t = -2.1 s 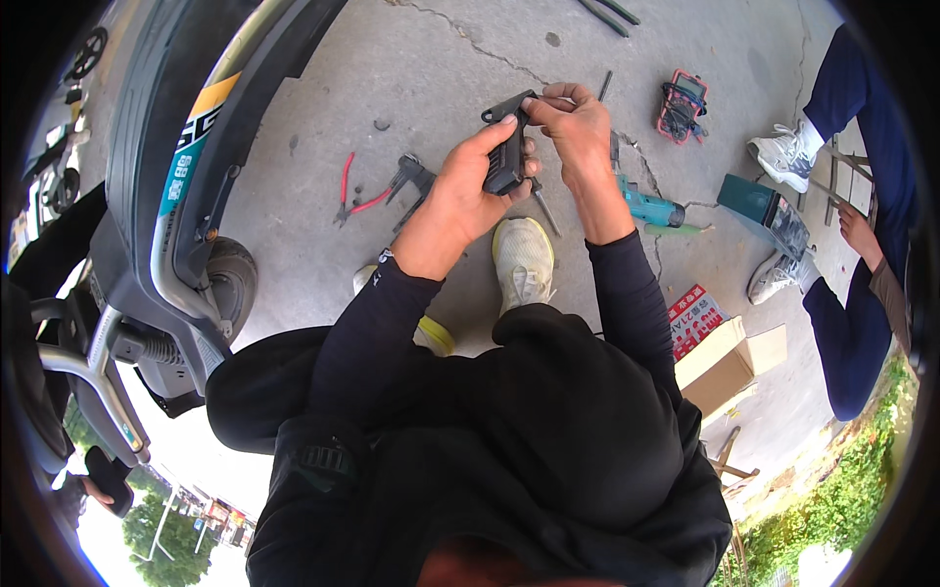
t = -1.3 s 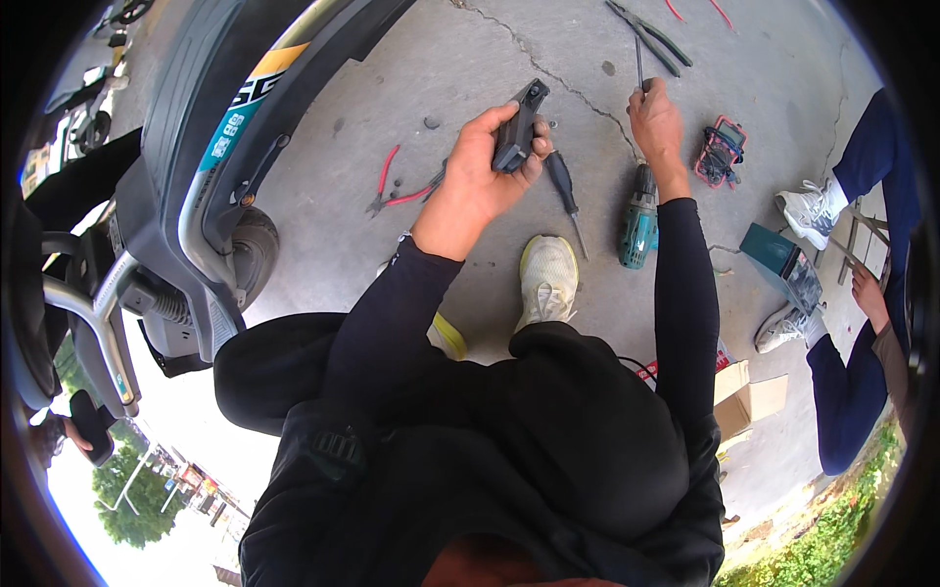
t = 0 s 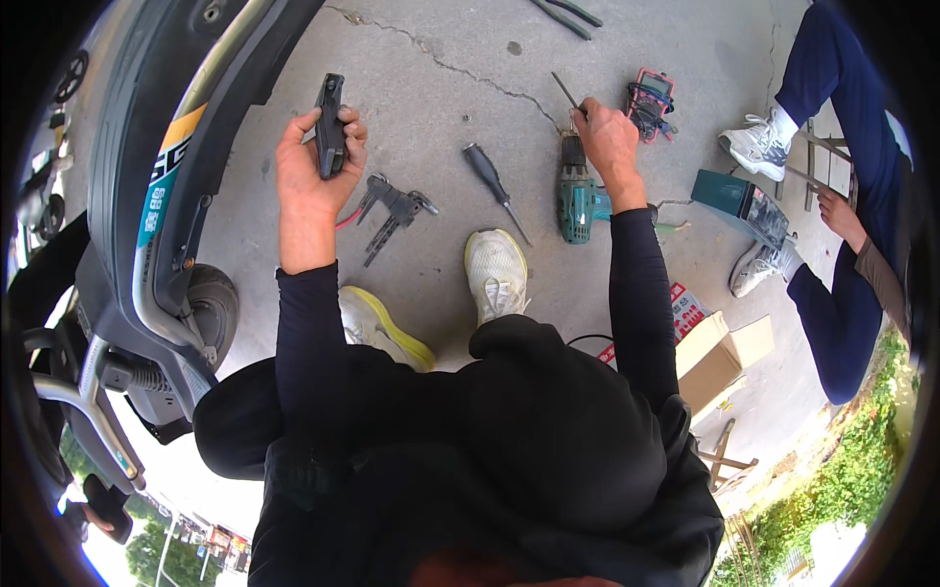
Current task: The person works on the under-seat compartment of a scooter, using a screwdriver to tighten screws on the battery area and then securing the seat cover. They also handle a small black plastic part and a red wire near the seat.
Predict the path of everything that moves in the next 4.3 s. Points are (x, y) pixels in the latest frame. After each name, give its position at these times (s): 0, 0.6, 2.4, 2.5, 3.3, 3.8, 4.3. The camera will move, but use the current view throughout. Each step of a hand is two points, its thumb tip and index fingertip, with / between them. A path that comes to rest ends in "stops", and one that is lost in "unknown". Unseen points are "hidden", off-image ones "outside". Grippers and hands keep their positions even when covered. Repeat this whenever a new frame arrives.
black plastic foot peg: (331, 126) (370, 132) (521, 108) stops
hex key set in black holder: (391, 208) (391, 208) (391, 208) (396, 206) (396, 200) (444, 187) (443, 191)
red-handled cutting pliers: (348, 219) (348, 219) (348, 219) (348, 219) (322, 226) (427, 145) (427, 145)
left hand: (313, 112)/(342, 111) (359, 110)/(371, 125) (473, 226)/(469, 213) (381, 236)/(377, 222) (328, 210)/(318, 213) (385, 181)/(369, 181) (347, 218)/(339, 206)
right hand: (574, 112)/(588, 116) (327, 287)/(279, 281) (446, 231)/(448, 204) (490, 224)/(495, 207) (412, 236)/(395, 225) (459, 222)/(446, 207) (459, 209)/(458, 200)

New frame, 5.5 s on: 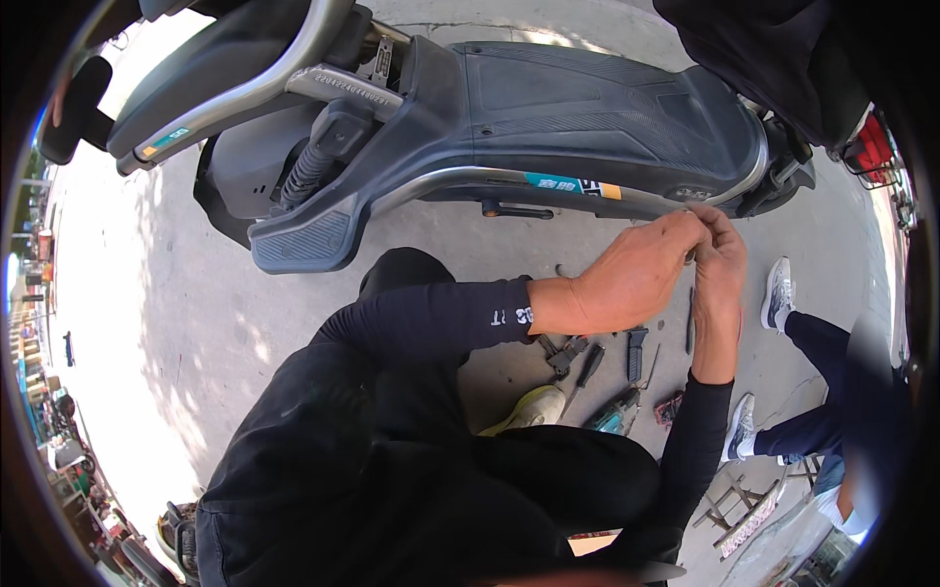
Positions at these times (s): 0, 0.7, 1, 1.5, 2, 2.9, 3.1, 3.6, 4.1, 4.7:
left hand: (680, 269)/(696, 254) (684, 315)/(700, 295) (689, 316)/(706, 297) (693, 324)/(712, 310) (683, 340)/(708, 331) (586, 76)/(591, 65) (561, 64)/(561, 51) (592, 104)/(595, 100) (592, 97)/(582, 68) (651, 157)/(651, 116)
right hand: (684, 212)/(679, 204) (515, 138)/(509, 125) (505, 132)/(502, 120) (508, 134)/(506, 129) (479, 159)/(493, 135) (487, 158)/(495, 128) (558, 128)/(573, 102) (603, 124)/(608, 105) (583, 107)/(587, 99) (489, 53)/(490, 51)

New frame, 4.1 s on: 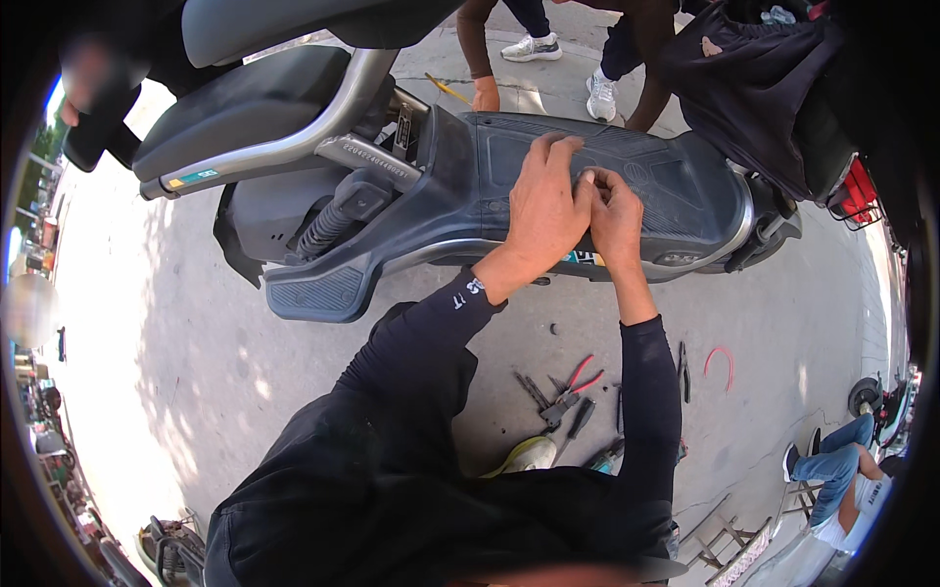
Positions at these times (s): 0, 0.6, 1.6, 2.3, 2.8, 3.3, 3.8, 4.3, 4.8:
left hand: (588, 176)/(580, 147) (637, 236)/(638, 199) (633, 225)/(633, 194) (606, 204)/(610, 190) (623, 208)/(625, 193) (648, 231)/(649, 210) (625, 208)/(630, 191) (623, 214)/(621, 184) (631, 239)/(627, 214)
right hand: (580, 180)/(583, 172) (496, 122)/(497, 119) (493, 124)/(489, 118) (479, 128)/(479, 126) (478, 127)/(475, 127) (498, 132)/(492, 117) (490, 141)/(488, 134) (476, 156)/(480, 143) (659, 322)/(674, 311)

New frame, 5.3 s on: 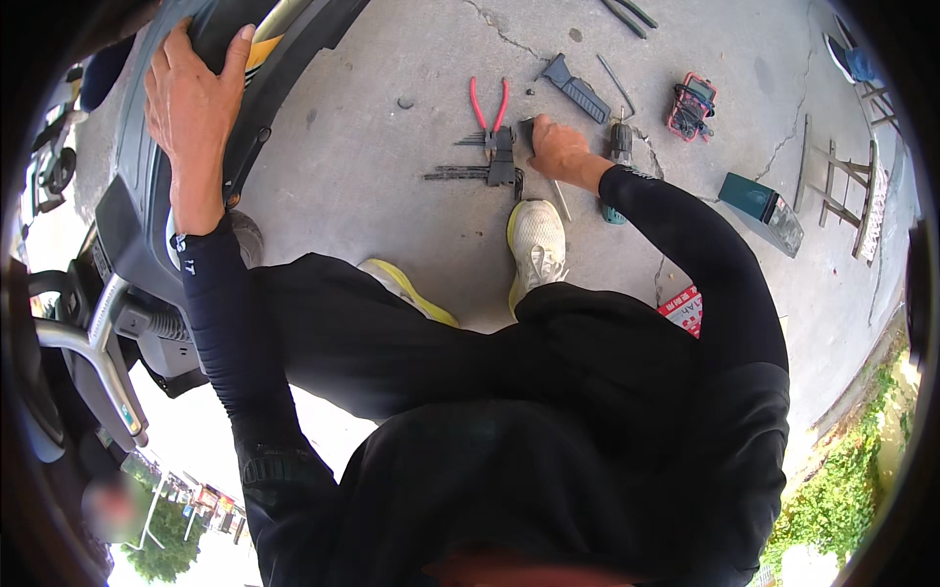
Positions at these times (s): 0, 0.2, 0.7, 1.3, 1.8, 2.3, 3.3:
hex key set in black holder: (495, 161) (495, 161) (495, 161) (477, 157) (476, 162) (668, 165) (674, 187)
red-handled cutting pliers: (491, 114) (491, 114) (491, 114) (468, 162) (458, 161) (684, 163) (692, 172)
black-handled screwdriver: (540, 151) (542, 142) (467, 111) (472, 184) (478, 182) (672, 189) (661, 184)
left hand: (249, 32)/(185, 23) (258, 34)/(187, 17) (253, 37)/(186, 15) (245, 39)/(183, 17) (240, 39)/(184, 16) (240, 41)/(188, 16) (192, 82)/(149, 64)
right hand: (533, 150)/(546, 132) (533, 148)/(547, 127) (466, 132)/(488, 103) (481, 179)/(479, 168) (478, 187)/(479, 164) (667, 194)/(684, 186) (594, 221)/(610, 193)

